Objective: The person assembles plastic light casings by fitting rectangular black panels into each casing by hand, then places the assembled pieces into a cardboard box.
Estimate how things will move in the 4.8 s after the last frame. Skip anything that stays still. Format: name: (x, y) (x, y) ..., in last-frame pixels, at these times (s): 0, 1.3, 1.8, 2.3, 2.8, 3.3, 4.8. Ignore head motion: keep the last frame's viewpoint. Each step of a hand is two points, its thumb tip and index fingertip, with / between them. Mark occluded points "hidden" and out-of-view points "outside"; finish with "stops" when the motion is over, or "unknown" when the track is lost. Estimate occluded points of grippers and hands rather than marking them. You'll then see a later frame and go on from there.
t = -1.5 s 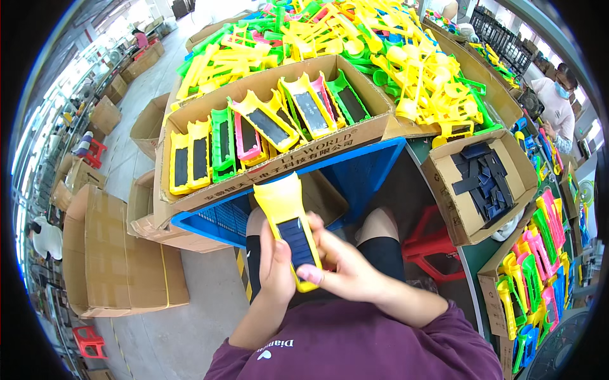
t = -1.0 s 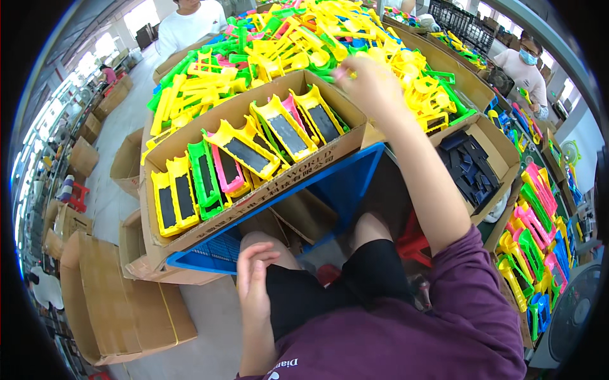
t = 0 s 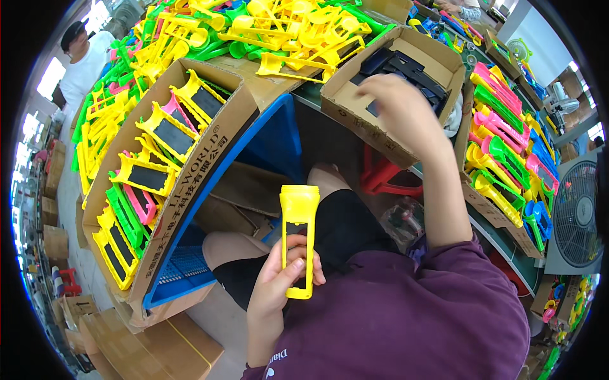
yellow plastic casing: (299, 239) (274, 226) (277, 217) (276, 223) (271, 221) (244, 225) (112, 243)
black rectangular panel: hidden (380, 91) (289, 232) (285, 235) (276, 241) (255, 238) (113, 246)
left hand: (301, 262)/(305, 237) (250, 249)/(272, 247) (274, 250)/(273, 223) (278, 257)/(272, 228) (268, 249)/(262, 232) (248, 247)/(240, 237) (123, 282)/(106, 274)
right hand: (381, 104)/(363, 93) (400, 76)/(401, 69) (286, 242)/(283, 231) (284, 249)/(278, 219) (260, 247)/(248, 223) (274, 264)/(263, 247) (207, 44)/(213, 37)

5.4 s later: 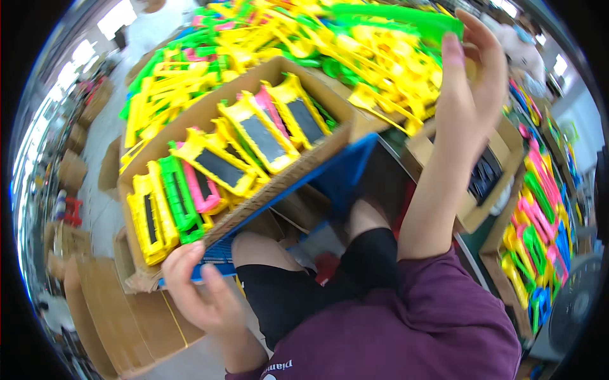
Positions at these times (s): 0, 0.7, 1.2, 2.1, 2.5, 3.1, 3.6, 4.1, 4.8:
green plastic casing: (400, 23) (343, 256) (338, 243) (347, 251) (337, 244) (321, 237) (240, 243) (191, 177) (191, 177)
black rectangular panel: hidden hidden (431, 194) (344, 268) (336, 258) (323, 250) (257, 258) (194, 183) (194, 183)
left hand: (206, 267)/(195, 246) (337, 266)/(341, 265) (326, 257)/(334, 261) (346, 271)/(342, 255) (336, 259)/(332, 249) (321, 256)/(319, 248) (233, 272)/(223, 245) (229, 294)/(213, 283) (236, 291)/(230, 287)
right hand: (451, 38)/(460, 19) (463, 178)/(469, 172) (438, 201)/(444, 190) (351, 266)/(347, 240) (343, 250)/(339, 230) (331, 275)/(327, 251) (272, 275)/(277, 250) (195, 100)/(203, 93) (245, 36)/(247, 34)

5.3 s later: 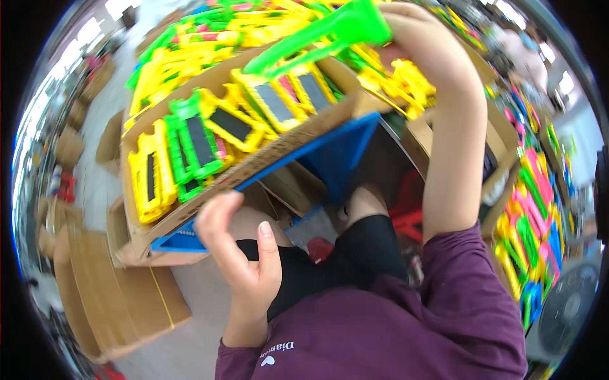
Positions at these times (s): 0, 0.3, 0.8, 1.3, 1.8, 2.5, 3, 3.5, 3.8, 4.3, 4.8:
green plastic casing: (322, 40) (339, 227) (330, 270) (324, 277) (313, 263) (344, 209) (340, 207) (352, 216) (340, 216) (305, 217) (229, 252)
black rectangular panel: hidden hidden hidden hidden hidden (354, 223) (351, 229) (361, 243) (350, 243) (333, 230) (297, 247)
left hand: (260, 222)/(239, 203) (333, 232)/(327, 230) (325, 269)/(329, 275) (321, 278)/(324, 279) (307, 256)/(311, 265) (343, 216)/(349, 210) (339, 220)/(344, 206) (354, 230)/(352, 225) (342, 230)/(344, 223) (308, 226)/(311, 218) (217, 260)/(226, 250)
right hand: (355, 32)/(344, 26) (393, 178)/(386, 175) (451, 158)/(462, 161) (448, 158)/(458, 155) (466, 137)/(475, 139) (358, 224)/(366, 221) (353, 229)/(362, 226) (360, 205)/(368, 176) (371, 204)/(368, 183) (344, 228)/(348, 223) (306, 244)/(313, 240)

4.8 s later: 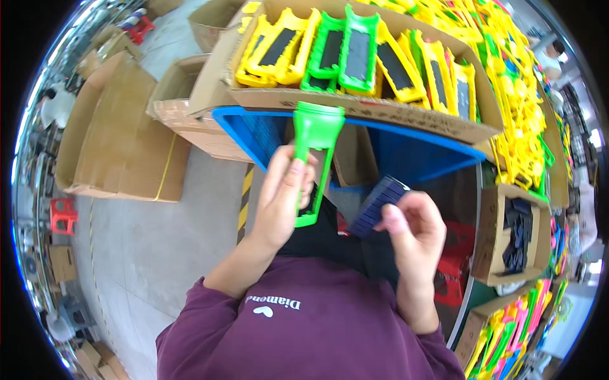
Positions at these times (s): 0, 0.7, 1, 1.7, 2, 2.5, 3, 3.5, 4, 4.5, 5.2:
green plastic casing: (313, 163) (389, 206) (391, 214) (372, 171) (383, 210) (385, 192) (391, 191) (394, 207) (408, 224) (406, 216) (362, 48)
black rectangular panel: (378, 206) (385, 223) (380, 230) (370, 188) (377, 186) (388, 183) (392, 183) (392, 203) (408, 221) (404, 214) (366, 56)
left hand: (297, 161)/(310, 160) (385, 220)/(385, 200) (383, 227)/(385, 202) (378, 181)/(375, 162) (385, 207)/(389, 198) (372, 197)/(379, 190) (356, 193)/(383, 189) (359, 218)/(375, 211) (362, 224)/(388, 227) (363, 216)/(388, 222) (263, 163)/(269, 153)
right hand: (388, 210)/(396, 210) (398, 218)/(405, 183) (396, 221)/(403, 191) (370, 218)/(376, 208) (408, 202)/(400, 183) (387, 184)/(414, 156) (400, 184)/(426, 153) (403, 199)/(417, 171) (421, 218)/(445, 189) (424, 205)/(436, 180) (389, 59)/(402, 56)

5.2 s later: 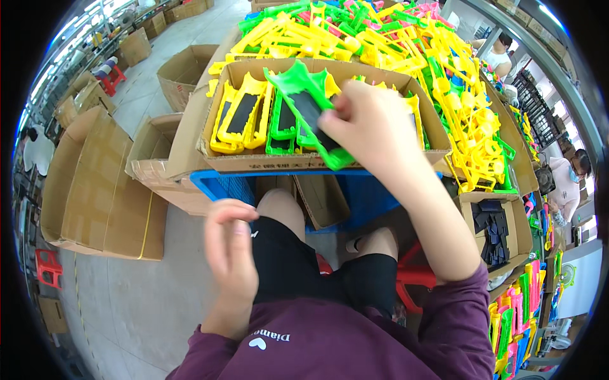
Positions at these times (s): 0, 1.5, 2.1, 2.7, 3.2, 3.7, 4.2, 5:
green plastic casing: (310, 112) (279, 116) stops
black rectangular panel: (314, 120) (279, 121) stops
pink plastic casing: hidden hidden (380, 11) (423, 248) (397, 251) (393, 221) (406, 216) (404, 229)
black rectangular panel: hidden hidden hidden hidden (482, 246) (482, 217) (403, 232) (398, 241)
left hand: (242, 223)/(246, 215) (186, 208)/(189, 205) (210, 205)/(212, 201) (416, 251)/(408, 251) (389, 251)/(383, 255) (381, 215)/(379, 230) (400, 223)/(401, 229) (393, 242)/(396, 232)
right hand: (334, 116)/(345, 110) (340, 40)/(345, 41) outside/(402, 8) (497, 212)/(495, 218) (487, 220)/(486, 223) (488, 219)/(473, 219) (400, 242)/(405, 249) (410, 239)/(415, 221)

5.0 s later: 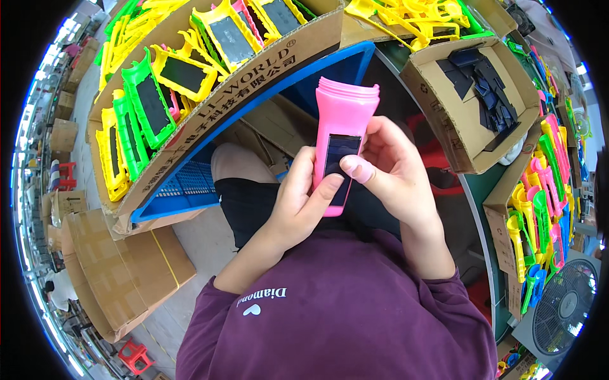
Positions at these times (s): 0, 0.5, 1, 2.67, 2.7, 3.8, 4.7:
pink plastic casing: (341, 147) (339, 144) (332, 153) (310, 147) (303, 146) (237, 111) (205, 92)
black rectangular panel: (339, 168) (332, 166) (327, 177) (311, 171) (306, 168) (247, 134) (219, 107)
left hand: (334, 171)/(337, 152) (333, 170)/(331, 150) (331, 179)/(332, 150) (298, 172)/(302, 149) (290, 172)/(304, 144) (209, 121)/(235, 93) (208, 89)/(213, 73)
right hand: (348, 164)/(350, 129) (337, 156)/(343, 128) (334, 161)/(333, 132) (311, 193)/(305, 167) (307, 192)/(302, 166) (267, 171)/(254, 124) (250, 141)/(243, 135)

